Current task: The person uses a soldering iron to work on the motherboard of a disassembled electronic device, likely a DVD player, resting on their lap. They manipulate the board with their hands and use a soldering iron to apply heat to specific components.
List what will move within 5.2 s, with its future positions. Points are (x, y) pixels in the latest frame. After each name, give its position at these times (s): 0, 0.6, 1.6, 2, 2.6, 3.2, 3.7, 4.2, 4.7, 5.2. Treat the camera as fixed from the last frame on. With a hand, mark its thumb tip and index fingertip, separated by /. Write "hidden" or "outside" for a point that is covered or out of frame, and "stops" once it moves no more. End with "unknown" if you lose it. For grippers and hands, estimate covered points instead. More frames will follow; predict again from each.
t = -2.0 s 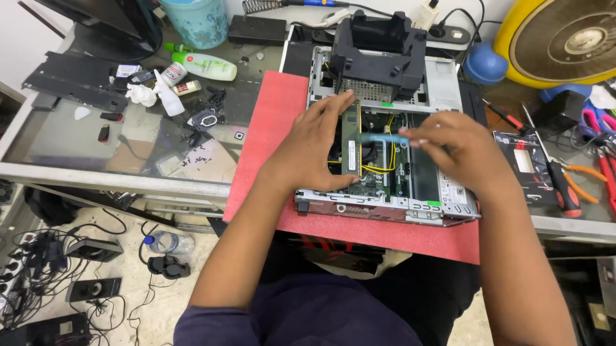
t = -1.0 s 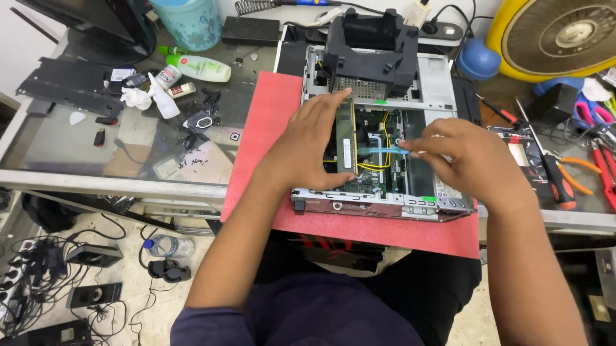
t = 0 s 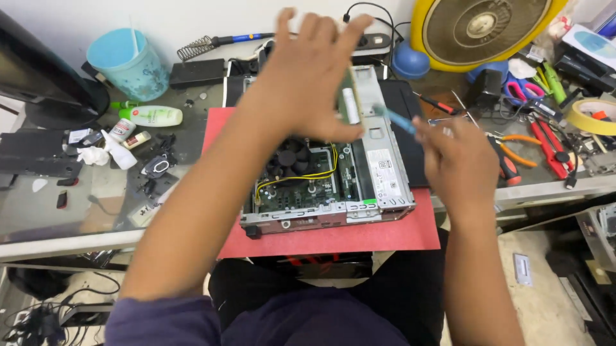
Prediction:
green RAM stick: (349, 96) (293, 183) (296, 185) (294, 184) stops
blue toothbrush: (408, 125) (415, 105) (430, 193) (420, 199) (439, 162) (403, 119) (387, 79) (399, 78) (392, 92) (394, 92)
left hand: (366, 135)/(365, 19) (306, 226)/(283, 131) (312, 223)/(291, 139) stops
right hand: (426, 135)/(415, 125) (431, 114)/(423, 105) (455, 200)/(444, 200) (453, 198)/(432, 199) (456, 164)/(454, 167) (419, 120)/(417, 125) (406, 82)/(396, 81) (415, 84)/(407, 78) (405, 98)/(398, 92) (407, 97)/(401, 91)

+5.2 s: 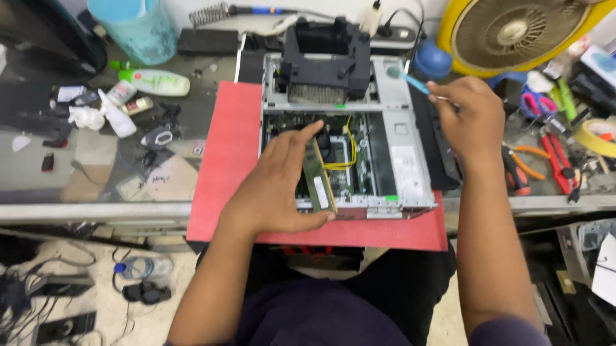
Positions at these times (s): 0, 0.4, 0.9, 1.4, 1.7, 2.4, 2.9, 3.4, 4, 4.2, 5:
blue toothbrush: (423, 87) (455, 80) (452, 107) (447, 106) (453, 100) (438, 96) (454, 94) (451, 111) (445, 113) (449, 123) (450, 136)
crumpled white tissue: hidden hidden hidden hidden hidden hidden hidden (458, 124) (450, 125) (440, 144) (433, 149)
right hand: (434, 95)/(430, 87) (467, 94)/(467, 80) (466, 120)/(464, 107) (462, 118)/(456, 106) (465, 111)/(458, 100) (453, 107)/(448, 97) (465, 104)/(462, 92) (460, 130)/(458, 106) (453, 138)/(450, 116) (436, 133)/(447, 114) unknown

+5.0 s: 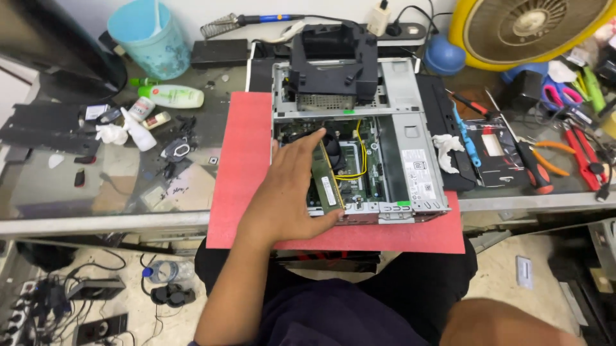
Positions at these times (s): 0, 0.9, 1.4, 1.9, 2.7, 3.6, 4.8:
blue and black soldering iron: (263, 18) (263, 18) (263, 18) (255, 16) (246, 8) (250, 15) outside

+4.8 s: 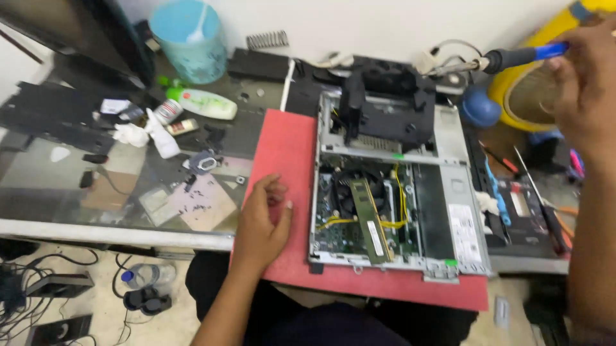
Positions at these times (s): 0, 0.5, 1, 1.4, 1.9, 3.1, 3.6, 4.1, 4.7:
blue and black soldering iron: (527, 55) (518, 188) (533, 191) (542, 181) (563, 225) hidden hidden hidden (601, 202)
left hand: (287, 202)/(279, 177) (291, 202)/(281, 179) (303, 207)/(302, 188) (404, 246)/(379, 190) (388, 236)/(383, 206) (388, 239)/(376, 197) (391, 238)/(379, 197) (397, 234)/(381, 195) (396, 236)/(381, 197)
right hand: (556, 58)/(559, 43) (547, 173)/(543, 157) (565, 156)/(539, 155) (572, 166)/(540, 156) (586, 205)/(551, 209) unknown

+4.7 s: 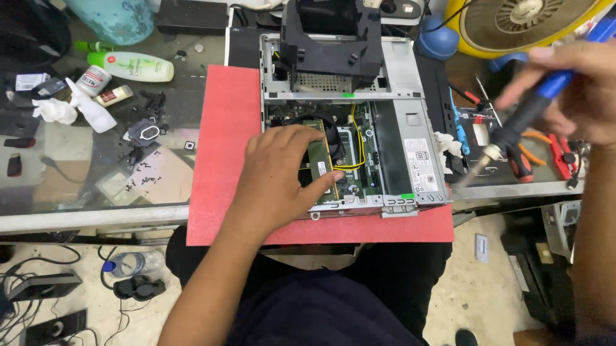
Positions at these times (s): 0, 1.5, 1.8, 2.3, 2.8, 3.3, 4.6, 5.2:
blue and black soldering iron: (532, 104) (407, 121) (406, 121) (405, 116) (403, 116) (399, 114) (412, 112) (418, 112)
left hand: (341, 175)/(324, 138) (339, 174)/(328, 137) (339, 174)/(326, 137) (336, 172)/(327, 138) (334, 173)/(325, 141) (344, 188)/(325, 140) (345, 192)/(324, 138) (337, 200)/(310, 145)
right hand: (525, 64)/(502, 107) (390, 113)/(396, 111) (390, 113)/(395, 113) (391, 107)/(397, 112) (386, 106)/(395, 111) (382, 107)/(392, 110) (394, 106)/(402, 105) (399, 103)/(403, 106)

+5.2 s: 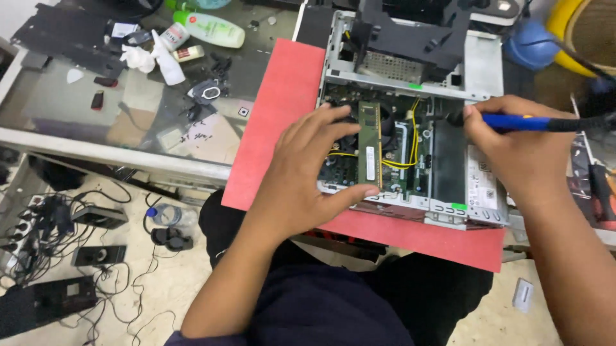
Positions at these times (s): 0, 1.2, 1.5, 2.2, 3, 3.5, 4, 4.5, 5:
green RAM stick: (370, 147) (339, 87) (352, 85) stops
blue and black soldering iron: (489, 120) (511, 127) (522, 129) (486, 137) (472, 132) (468, 132) stops
yellow and black power cable: (413, 163) (411, 128) (398, 135) (396, 136) stops
left hand: (377, 192)/(361, 130) (386, 125)/(404, 128) (398, 140)/(403, 139) (397, 143)/(406, 140) (397, 145)/(407, 139) (399, 146)/(408, 139) (399, 146)/(407, 139) (399, 143)/(404, 135) (397, 142)/(403, 133)
right hand: (468, 107)/(472, 112) (490, 114)/(487, 126) (501, 114)/(497, 131) (472, 122)/(473, 138) (460, 117)/(467, 132) (456, 117)/(467, 135) (454, 118)/(466, 134) (452, 117)/(464, 128) (451, 116)/(462, 128)

